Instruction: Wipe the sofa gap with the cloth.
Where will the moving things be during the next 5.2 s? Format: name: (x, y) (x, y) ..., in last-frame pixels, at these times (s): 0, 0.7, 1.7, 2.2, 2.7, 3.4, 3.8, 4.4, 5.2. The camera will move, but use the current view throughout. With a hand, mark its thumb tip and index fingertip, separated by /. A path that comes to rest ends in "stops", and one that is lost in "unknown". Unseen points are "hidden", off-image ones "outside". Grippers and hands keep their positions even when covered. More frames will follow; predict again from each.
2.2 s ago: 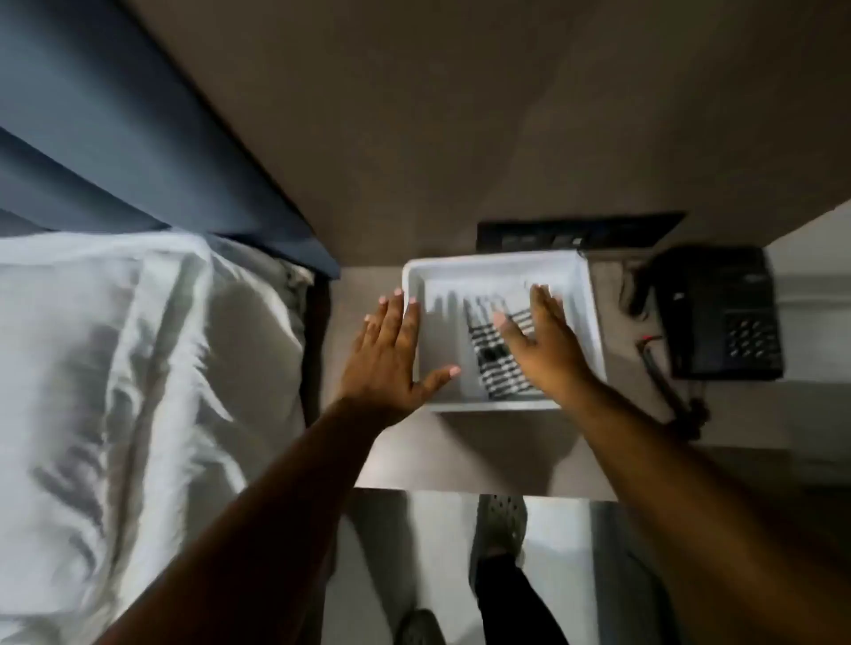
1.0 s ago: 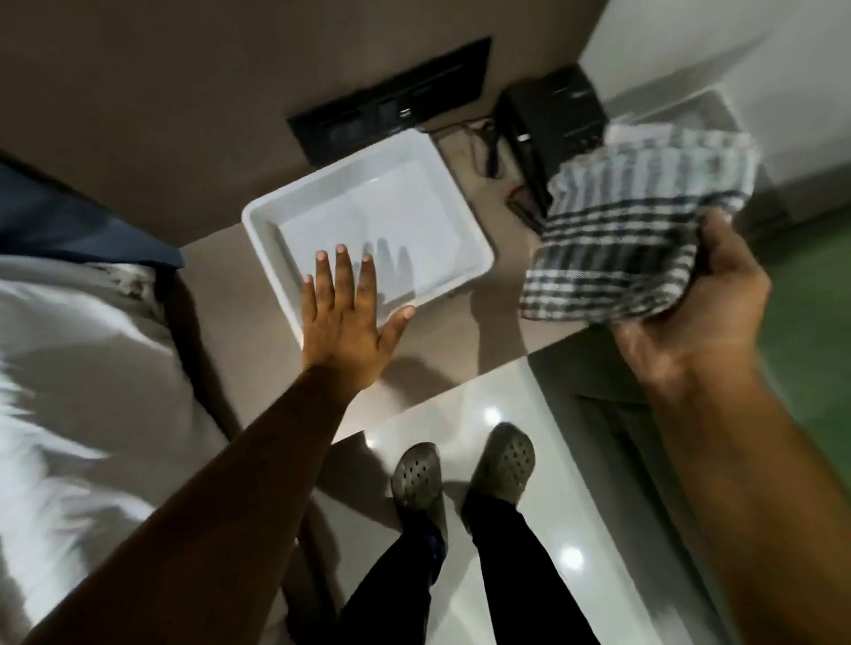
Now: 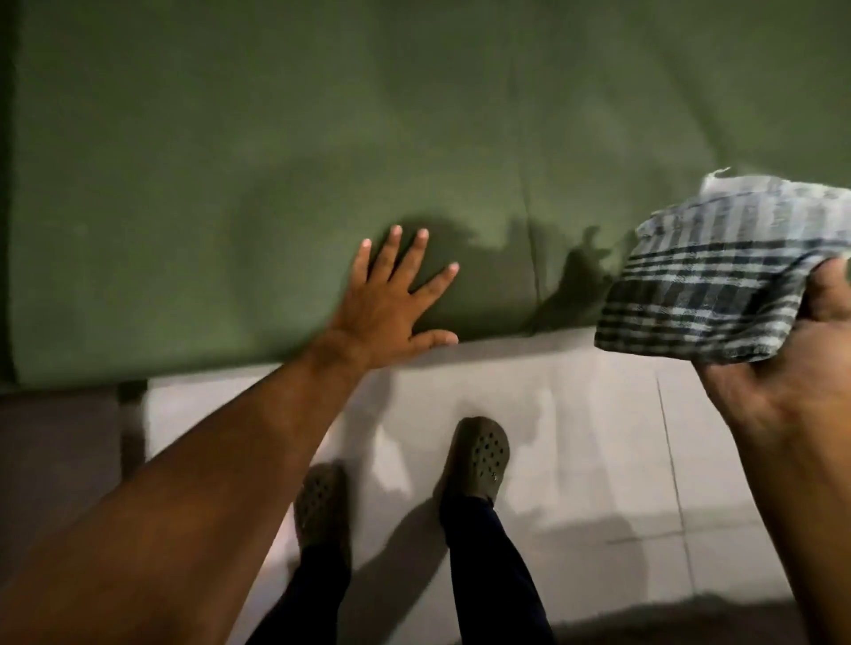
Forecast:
black and white checkered cloth: (725, 273) (835, 446) (779, 311) (748, 308) (781, 309) (728, 317) (796, 300) (750, 301) (721, 305)
left hand: (454, 332)/(446, 264) (786, 317)/outside outside outside outside outside outside (776, 311)/(830, 253) (773, 304)/(833, 247)
right hand: (815, 260)/(742, 227) outside (792, 303)/(776, 300) (777, 312)/(764, 314) (799, 298)/(809, 305) (733, 309)/(758, 328) (816, 295)/(824, 302) (760, 298)/(768, 300) (716, 300)/(725, 302)

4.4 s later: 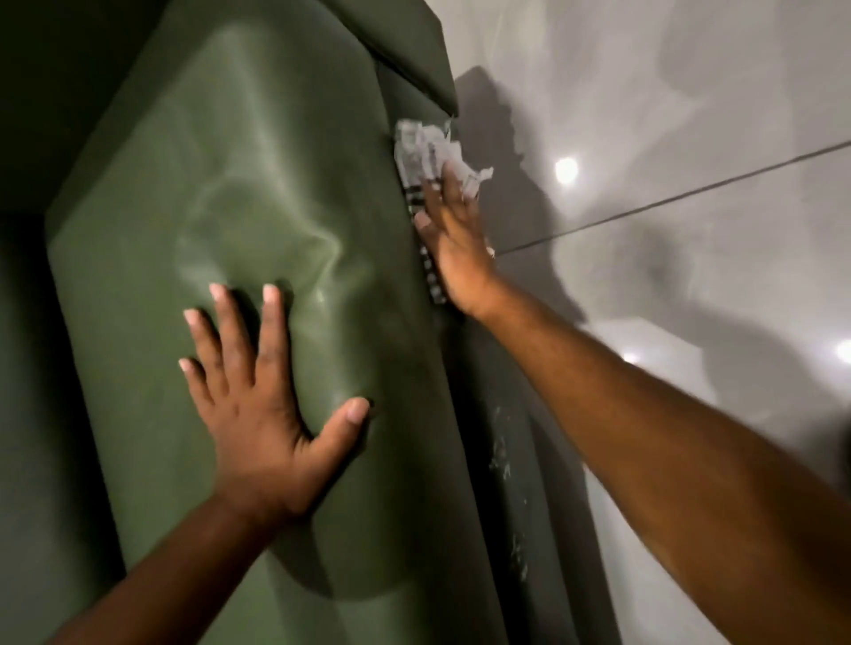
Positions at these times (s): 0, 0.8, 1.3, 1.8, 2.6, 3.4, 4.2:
black and white checkered cloth: (433, 193) (447, 249) (480, 375) (411, 99) (510, 406) (488, 414) (465, 317)
left hand: (365, 400)/(269, 293) (364, 376)/(261, 292) (367, 373)/(265, 285) (365, 375)/(267, 284) (349, 421)/(255, 340) outside/(321, 588) outside/(322, 579)
right hand: (418, 211)/(425, 173) (431, 285)/(439, 245) (450, 409)/(454, 358) (394, 108)/(403, 71) (496, 428)/(503, 376) (467, 445)/(470, 386) (447, 345)/(456, 298)

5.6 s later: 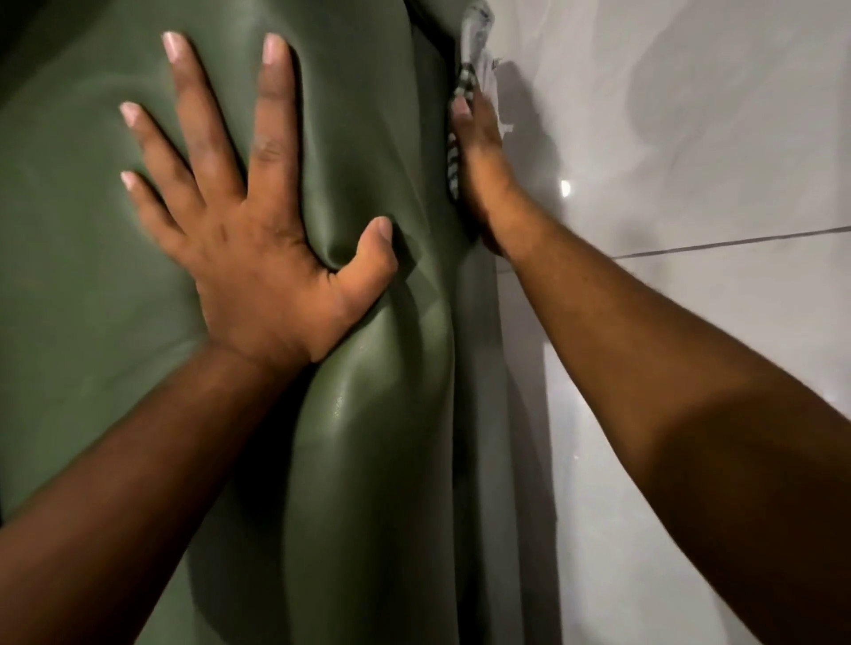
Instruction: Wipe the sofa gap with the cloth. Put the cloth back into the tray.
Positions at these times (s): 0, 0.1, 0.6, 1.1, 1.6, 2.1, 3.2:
black and white checkered cloth: (469, 90) (484, 150) (511, 437) outside hidden hidden outside
left hand: (397, 201)/(254, 60) (400, 205)/(257, 56) (380, 213)/(256, 60) outside/(207, 644) unknown
right hand: (458, 107)/(469, 94) (475, 151)/(480, 145) (512, 427)/(492, 418) unknown

